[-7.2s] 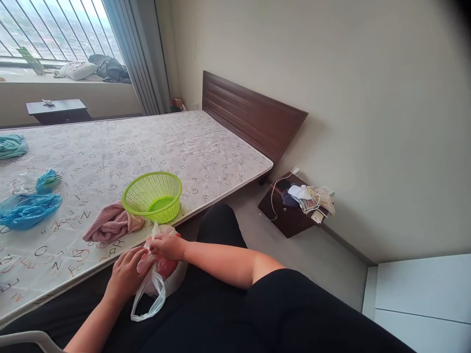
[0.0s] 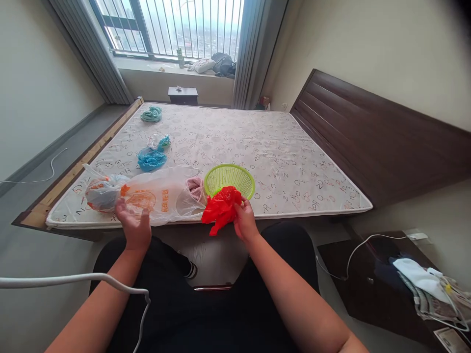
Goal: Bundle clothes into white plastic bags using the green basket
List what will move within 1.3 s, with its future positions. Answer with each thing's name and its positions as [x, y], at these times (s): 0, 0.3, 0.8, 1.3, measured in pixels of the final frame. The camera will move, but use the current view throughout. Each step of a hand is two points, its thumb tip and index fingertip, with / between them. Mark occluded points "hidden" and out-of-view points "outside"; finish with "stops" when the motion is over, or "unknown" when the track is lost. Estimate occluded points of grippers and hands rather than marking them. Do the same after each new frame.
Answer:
red plastic bag: [222, 208] [200, 226] [192, 223] [193, 223]
right hand: [233, 201]/[238, 196] [208, 221]/[210, 206] [211, 214]/[212, 206] [212, 215]/[213, 207]

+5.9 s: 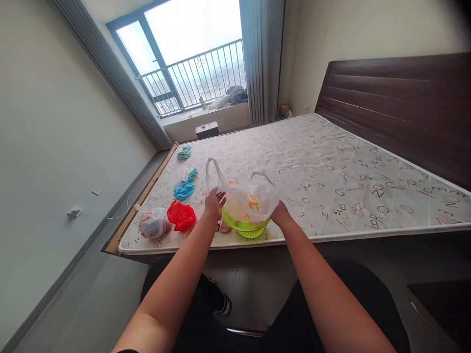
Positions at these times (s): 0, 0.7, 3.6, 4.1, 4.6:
white plastic bag with orange print: [245, 199] [243, 208] [248, 226] [244, 224] [242, 224]
green plastic basket: [247, 225] [247, 225] [247, 227] [240, 225] [230, 224]
right hand: [260, 203]/[259, 199] [265, 204]/[267, 203] [277, 202]/[269, 202] [273, 205]/[256, 208] [245, 209]/[244, 205]

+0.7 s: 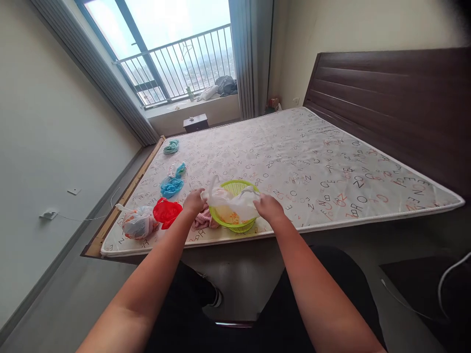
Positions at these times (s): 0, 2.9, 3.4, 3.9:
white plastic bag with orange print: [232, 204] [238, 222] [234, 219] [231, 220]
green plastic basket: [237, 209] [235, 224] [228, 222] [218, 221]
left hand: [210, 198]/[209, 192] [222, 211]/[231, 215] [224, 216]/[232, 219] [210, 209]/[208, 203]
right hand: [255, 199]/[256, 197] [266, 196]/[259, 197] [262, 200]/[245, 203] [234, 205]/[233, 201]

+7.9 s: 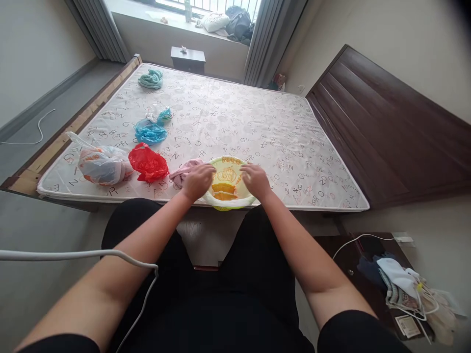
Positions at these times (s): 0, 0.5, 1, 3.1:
left hand: [219, 179]/[220, 177] [200, 173]/[211, 174] [209, 181]/[199, 168] [209, 179]/[203, 174]

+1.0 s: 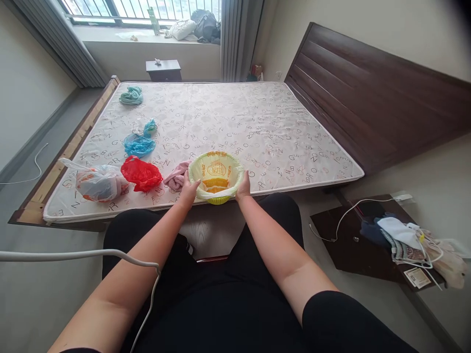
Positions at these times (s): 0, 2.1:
right hand: [237, 170]/[232, 169] [239, 167]/[242, 159]

